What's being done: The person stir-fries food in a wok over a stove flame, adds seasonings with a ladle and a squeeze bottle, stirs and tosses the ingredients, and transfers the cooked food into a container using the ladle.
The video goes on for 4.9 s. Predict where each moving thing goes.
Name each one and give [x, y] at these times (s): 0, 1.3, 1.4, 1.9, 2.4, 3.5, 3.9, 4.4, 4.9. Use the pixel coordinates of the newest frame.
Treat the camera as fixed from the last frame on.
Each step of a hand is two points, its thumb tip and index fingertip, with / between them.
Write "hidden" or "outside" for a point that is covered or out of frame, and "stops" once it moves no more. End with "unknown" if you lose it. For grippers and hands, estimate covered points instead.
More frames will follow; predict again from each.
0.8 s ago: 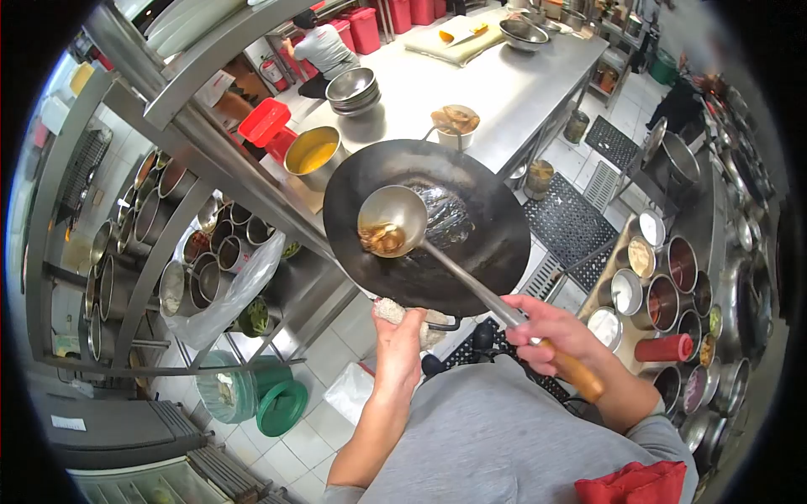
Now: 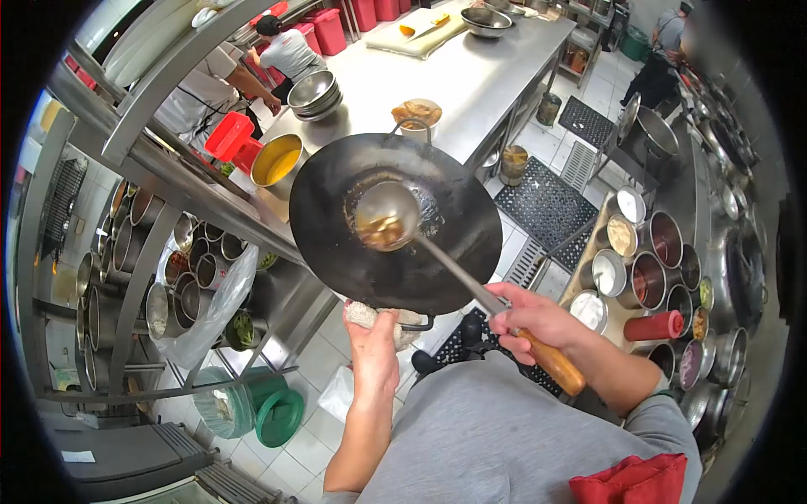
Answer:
steel ladle with wooden handle: [456, 271] [454, 225] [451, 228] [468, 224] [456, 251] [469, 138] [467, 121] stops
off-white cloth: [382, 323] [377, 325] [379, 324] [378, 324] [377, 321] [379, 331] [382, 333] [386, 337] [390, 340]
left hand: [393, 311]/[372, 287] [390, 313]/[369, 290] [392, 312]/[370, 290] [391, 311]/[366, 290] [387, 311]/[362, 290] [381, 319]/[367, 299] [383, 324]/[368, 308] [388, 328]/[375, 315] [389, 330]/[382, 321]
right hand: [504, 314]/[485, 291] [488, 274]/[473, 249] [479, 282]/[467, 254] [509, 276]/[494, 251] [521, 287]/[496, 270] [510, 187]/[491, 163] [490, 162]/[481, 139] [505, 168]/[492, 137] [514, 172]/[500, 140]

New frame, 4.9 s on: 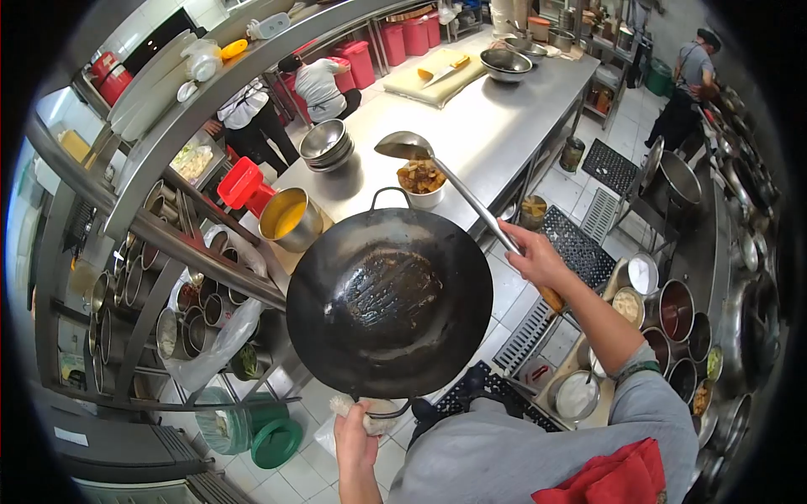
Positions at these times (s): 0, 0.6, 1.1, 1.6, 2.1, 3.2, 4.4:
black wok: [390, 302] [388, 301] [382, 305] [391, 299] outside hidden hidden
steel ladle with wooden handle: [468, 198] [473, 199] [483, 210] [530, 349] hidden hidden hidden
off-white cloth: [364, 412] [358, 414] [361, 409] [363, 413] outside outside hidden
left hand: [363, 404]/[360, 392] [354, 402]/[358, 395] [353, 400]/[362, 388] [375, 418]/[381, 402] outside unknown
right hand: [511, 254]/[499, 218] [509, 257]/[501, 221] [506, 242]/[497, 223] [516, 469]/[518, 425] outside unknown

